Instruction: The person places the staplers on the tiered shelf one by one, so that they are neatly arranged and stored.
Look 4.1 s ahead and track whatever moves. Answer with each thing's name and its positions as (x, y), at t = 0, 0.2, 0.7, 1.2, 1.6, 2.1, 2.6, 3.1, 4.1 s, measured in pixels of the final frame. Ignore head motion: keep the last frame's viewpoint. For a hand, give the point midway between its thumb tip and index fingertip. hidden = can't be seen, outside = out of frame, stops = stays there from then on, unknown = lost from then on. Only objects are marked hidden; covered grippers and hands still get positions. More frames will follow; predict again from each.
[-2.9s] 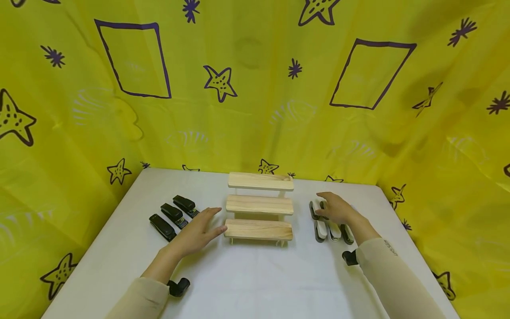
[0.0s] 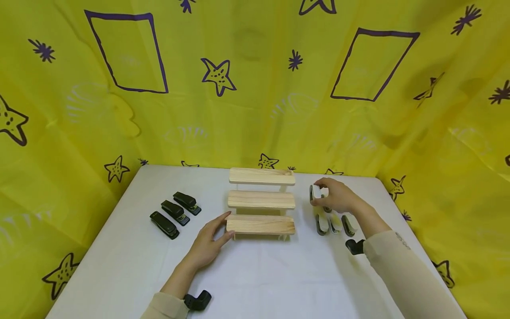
small white stapler: (316, 193) (313, 191) (308, 182) (303, 175) (296, 171) (286, 169) (275, 168) (264, 168) (245, 168)
right hand: (317, 193) (314, 190) (309, 182) (304, 174) (298, 170) (287, 167) (276, 166) (265, 167) (245, 168)

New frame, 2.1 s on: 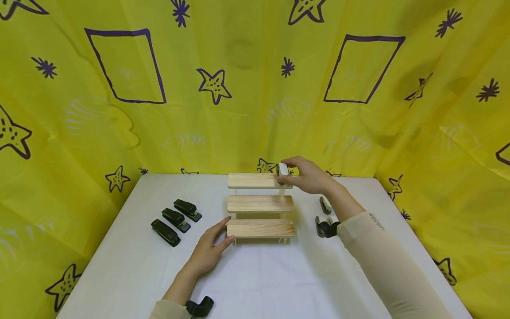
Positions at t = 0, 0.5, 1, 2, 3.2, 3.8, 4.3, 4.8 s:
small white stapler: (282, 172) (272, 171) (262, 171) (243, 173) (234, 174) stops
right hand: (283, 170) (272, 170) (262, 170) (243, 172) (235, 173) (237, 173) (250, 174) (267, 171)

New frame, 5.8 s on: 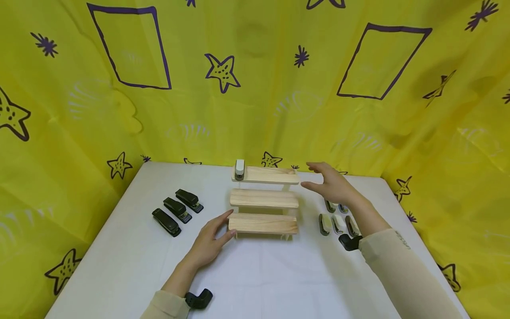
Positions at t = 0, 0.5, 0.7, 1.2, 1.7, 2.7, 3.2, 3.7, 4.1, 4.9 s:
small white stapler: (325, 224) (325, 224) (325, 224) (325, 224) (325, 222) (325, 223) (325, 221) (324, 217) (322, 211) (318, 199)
right hand: (308, 173) (317, 186) (320, 192) (325, 207) (327, 219) (326, 222) (325, 221) (325, 215) (323, 210) (319, 197)

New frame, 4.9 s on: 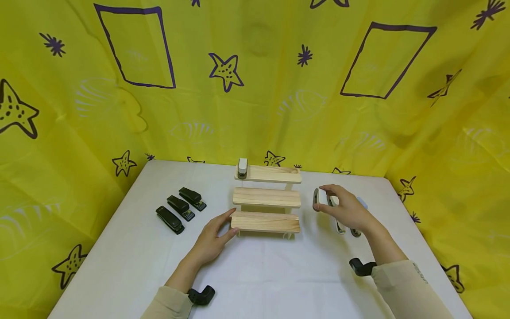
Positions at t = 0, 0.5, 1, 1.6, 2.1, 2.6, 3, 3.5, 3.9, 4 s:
small white stapler: (320, 198) (315, 188) (309, 181) (300, 177) (290, 175) (279, 172) (271, 171) (263, 169) stops
right hand: (321, 196) (317, 185) (311, 178) (301, 174) (290, 172) (279, 169) (272, 168) (263, 166) (259, 165) (259, 165)

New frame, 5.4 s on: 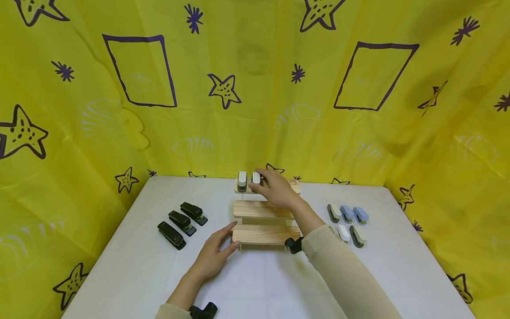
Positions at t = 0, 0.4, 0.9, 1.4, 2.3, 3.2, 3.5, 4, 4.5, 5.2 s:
right hand: (256, 176) (256, 177) (266, 179) (279, 180) (304, 182) (322, 193) (329, 198) (336, 207) (337, 211) (335, 211)

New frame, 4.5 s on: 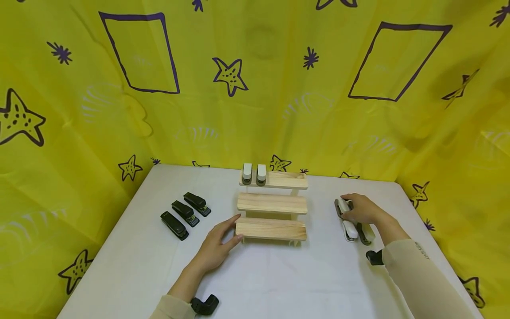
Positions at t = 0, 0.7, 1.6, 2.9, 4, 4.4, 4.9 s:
small white stapler: (342, 207) (342, 207) (340, 205) (330, 190) (319, 182) (313, 179) (304, 177)
right hand: (346, 207) (344, 207) (341, 203) (332, 188) (320, 179) (314, 178) (306, 175)

